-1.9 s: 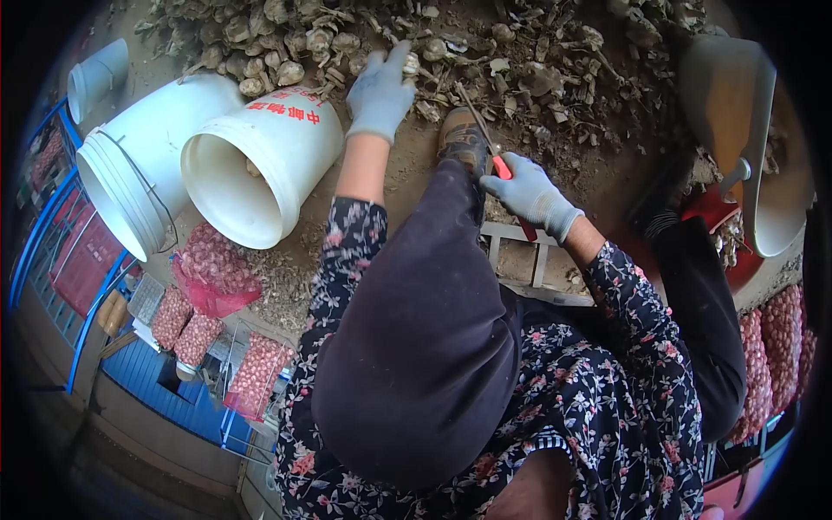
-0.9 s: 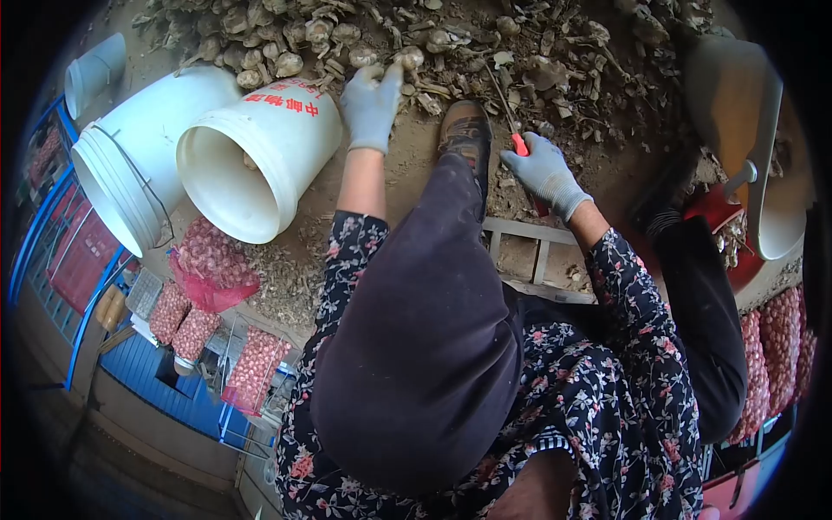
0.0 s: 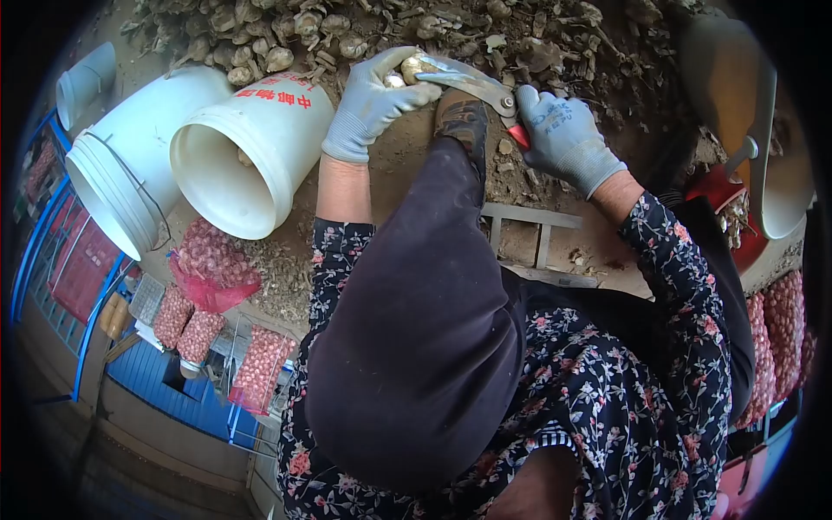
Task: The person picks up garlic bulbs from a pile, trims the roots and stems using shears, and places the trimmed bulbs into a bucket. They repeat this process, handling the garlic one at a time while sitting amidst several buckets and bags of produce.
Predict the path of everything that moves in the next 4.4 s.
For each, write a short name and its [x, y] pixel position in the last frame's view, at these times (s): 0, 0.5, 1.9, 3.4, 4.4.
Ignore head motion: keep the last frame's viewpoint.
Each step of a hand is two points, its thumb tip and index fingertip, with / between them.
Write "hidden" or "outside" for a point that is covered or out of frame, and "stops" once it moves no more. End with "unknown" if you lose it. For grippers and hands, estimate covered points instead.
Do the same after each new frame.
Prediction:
red-handled shears: [504, 103] [504, 123] [546, 141] [589, 143] [470, 105]
small white garlic bulb: [393, 81] [398, 97] hidden hidden hidden
garlic bulb: [415, 69] [422, 88] hidden hidden hidden
handful of garlic bulbs: hidden hidden hidden [612, 15] [374, 81]
left hand: [436, 92]/[424, 50] [435, 114]/[430, 75] [515, 18]/outside [601, 25]/[596, 5] [375, 71]/[382, 65]
right hand: [526, 132]/[531, 106] [521, 150]/[531, 130] [536, 173]/[555, 166] [562, 160]/[564, 167] [465, 141]/[474, 145]

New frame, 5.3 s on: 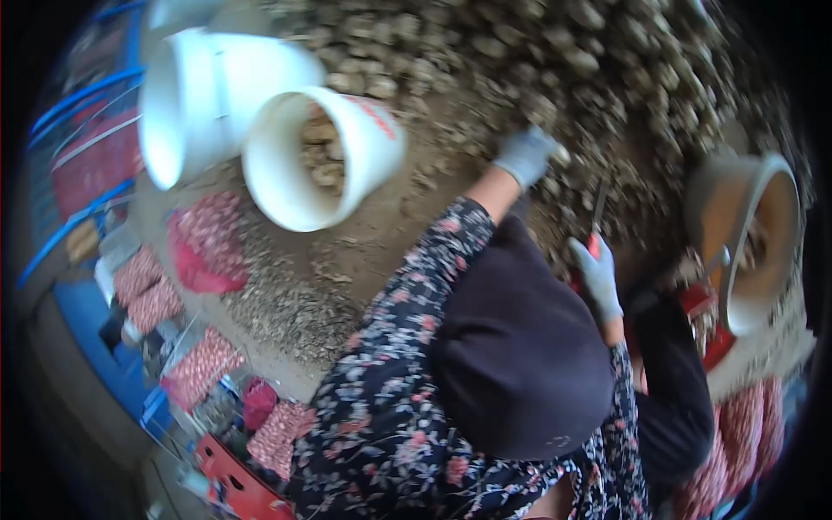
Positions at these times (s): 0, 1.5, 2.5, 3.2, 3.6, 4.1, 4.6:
red-handled shears: [595, 226] [563, 220] [565, 225] [560, 221] [575, 212] [570, 209] [577, 213]
left hand: [541, 156]/[547, 152] [438, 91]/[419, 73] [482, 124]/[475, 100] [356, 42]/[348, 36] [408, 81]/[387, 72] [443, 15]/[423, 6] [438, 75]/[424, 55]
right hand: [573, 242]/[578, 244] [547, 242]/[564, 239] [549, 243]/[565, 241] [545, 244]/[562, 239] [559, 232]/[573, 229] stops

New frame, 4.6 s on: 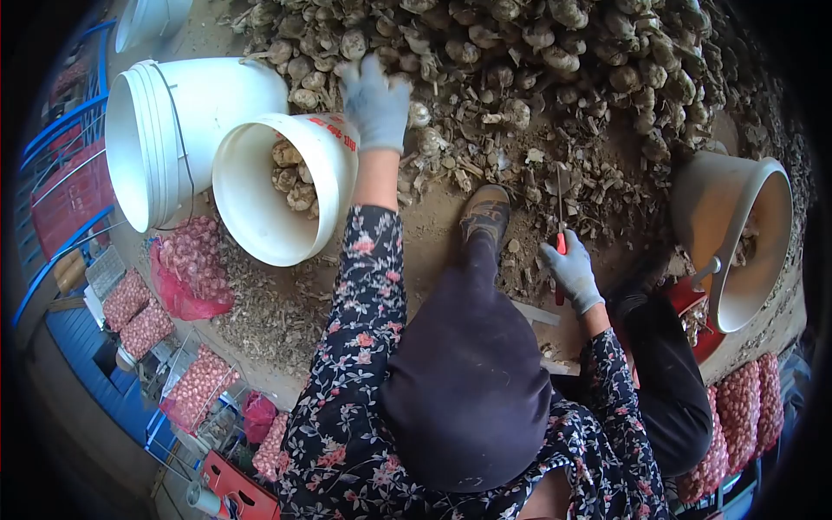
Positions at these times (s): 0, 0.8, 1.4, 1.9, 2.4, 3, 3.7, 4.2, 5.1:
red-handled shears: [562, 224] [557, 222] [551, 231] [553, 234] [546, 239] [658, 351] [702, 328] [637, 335] [586, 343]
handful of garlic bulbs: hidden [406, 58] [330, 56] [87, 175] hidden hidden hidden hidden hidden
garlic bulb: hidden hidden hidden hidden hidden [212, 135] [599, 271] [569, 321] [539, 322]
left hand: [407, 87]/[392, 66] [429, 75]/[408, 63] [328, 46]/[315, 41] [123, 130]/[109, 138] [448, 140]/[430, 122] [244, 199]/[228, 55] [599, 284]/[607, 252] [580, 335]/[582, 313] [564, 334]/[554, 311]
right hand: [542, 246]/[558, 244] [540, 244]/[555, 242] [534, 255]/[550, 247] [539, 260]/[554, 251] [546, 264]/[559, 252] [619, 371]/[622, 364] [674, 329]/[674, 319] [615, 335]/[610, 334] [574, 360]/[602, 349]

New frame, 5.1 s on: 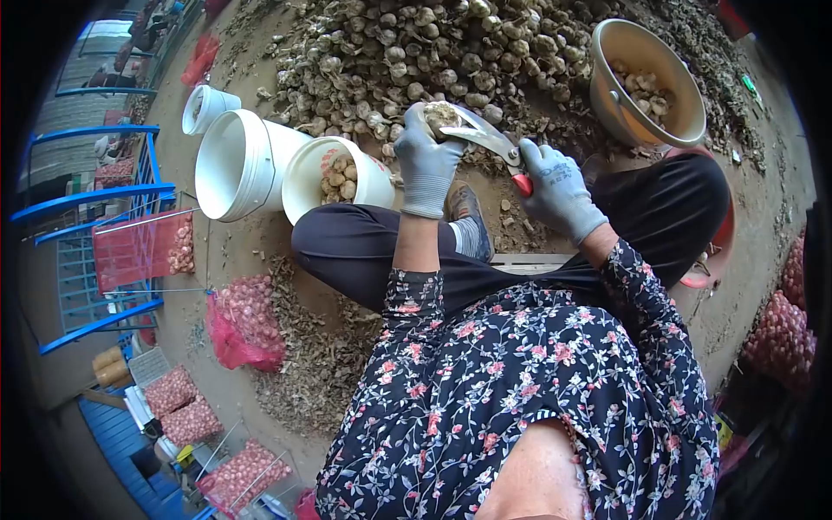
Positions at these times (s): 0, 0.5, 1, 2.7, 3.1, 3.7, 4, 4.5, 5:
red-handled shears: [511, 153] [509, 180] [512, 193] [512, 163] [555, 115] [511, 188] [505, 179] [522, 203] [515, 189]
garlic bulb: [439, 118] [455, 124] [456, 163] [304, 175] hidden hidden hidden hidden hidden
large garlic bulb: hidden hidden hidden hidden hidden [431, 149] [459, 155] [470, 142] [470, 154]
left hand: [466, 128]/[439, 107] [458, 153]/[438, 113] [466, 173]/[468, 155] [324, 164]/[290, 173] [430, 202]/[431, 201] [440, 147]/[420, 144] [469, 165]/[449, 148] [476, 156]/[465, 128] [485, 175]/[468, 141]
right hand: [522, 179]/[527, 153] [512, 208]/[518, 186] [516, 213]/[523, 204] [497, 186]/[503, 194] [541, 142]/[547, 146] [512, 206]/[522, 200] [505, 197]/[514, 184] [515, 222]/[523, 212] [516, 213]/[527, 188]

